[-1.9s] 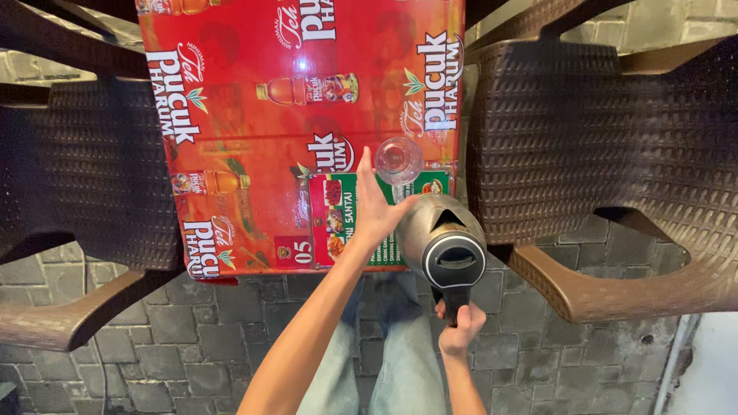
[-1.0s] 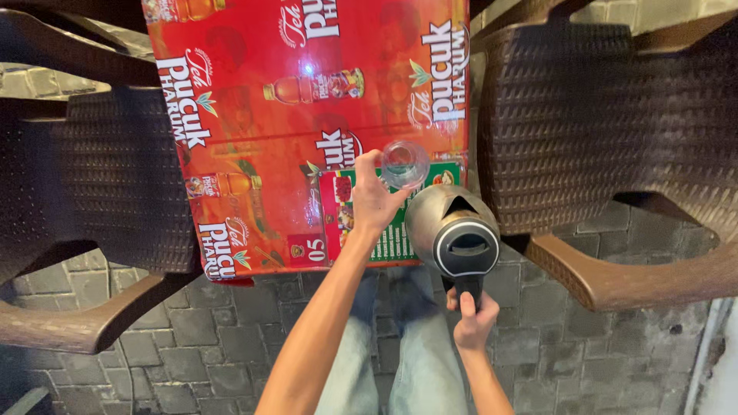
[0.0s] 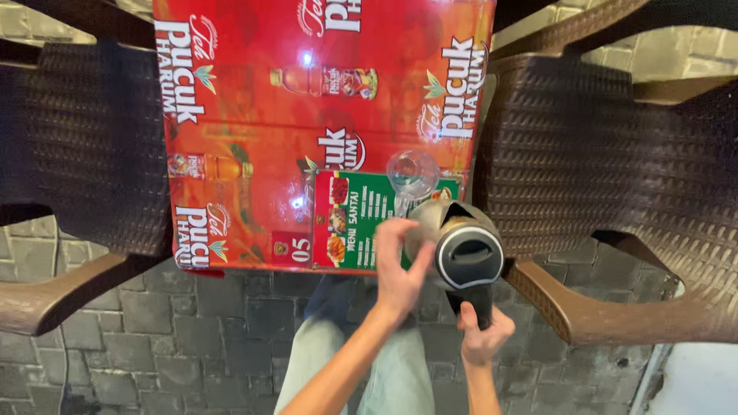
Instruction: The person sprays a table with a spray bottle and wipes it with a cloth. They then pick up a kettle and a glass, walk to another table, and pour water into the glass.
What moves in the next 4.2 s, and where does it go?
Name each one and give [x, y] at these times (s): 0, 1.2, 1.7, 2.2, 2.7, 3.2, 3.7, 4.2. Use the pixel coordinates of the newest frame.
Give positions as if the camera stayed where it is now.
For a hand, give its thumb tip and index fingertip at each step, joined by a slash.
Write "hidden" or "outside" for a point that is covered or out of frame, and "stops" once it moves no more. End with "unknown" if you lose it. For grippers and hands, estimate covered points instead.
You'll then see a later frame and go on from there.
steel kettle with black lid and handle: [458, 246] [455, 246] [455, 246] [454, 243] [454, 241] [457, 241] [463, 255] [433, 272]
left hand: [432, 247]/[414, 222] [433, 250]/[412, 217] [430, 250]/[413, 221] [426, 246]/[412, 219] [427, 245]/[413, 218] [438, 251]/[413, 212] [453, 288]/[421, 222] [420, 308]/[385, 245]
right hand: [464, 303]/[464, 318] [470, 290]/[476, 316] [470, 289]/[481, 315] [468, 286]/[479, 316] [467, 283]/[478, 314] [479, 287]/[478, 307] [485, 321]/[471, 322] [462, 332]/[455, 339]

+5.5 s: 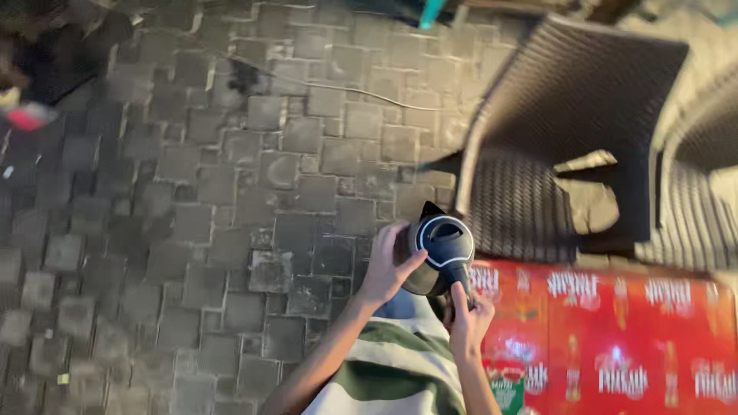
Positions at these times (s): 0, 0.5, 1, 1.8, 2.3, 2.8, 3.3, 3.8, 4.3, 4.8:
steel kettle with black lid and handle: [438, 250] [364, 105] outside outside outside outside outside outside outside outside
left hand: [425, 255]/[407, 226] [368, 128]/[328, 95] outside outside outside outside outside outside outside outside
right hand: [456, 284]/[450, 304] [395, 125]/[403, 149] outside/[373, 2] outside outside outside outside outside outside outside

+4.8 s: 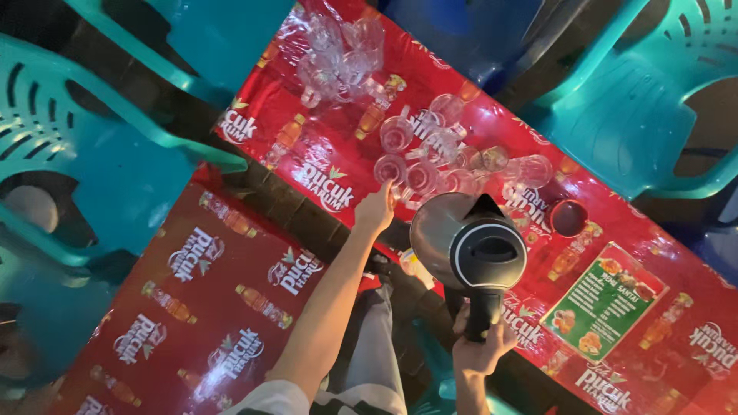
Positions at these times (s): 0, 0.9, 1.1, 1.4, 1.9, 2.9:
steel kettle with black lid and handle: [469, 244] [446, 226] [421, 219] [320, 237] [150, 371] outside
clear glass mug: [391, 172] [366, 179] [331, 215] [263, 276] outside outside
left hand: [396, 192]/[392, 173] [370, 180]/[363, 185] [340, 229]/[342, 223] [286, 305]/[291, 304] outside outside
right hand: [501, 327]/[478, 304] [485, 290]/[460, 290] [461, 285]/[444, 296] [376, 291]/[371, 303] [202, 378]/[210, 378] outside

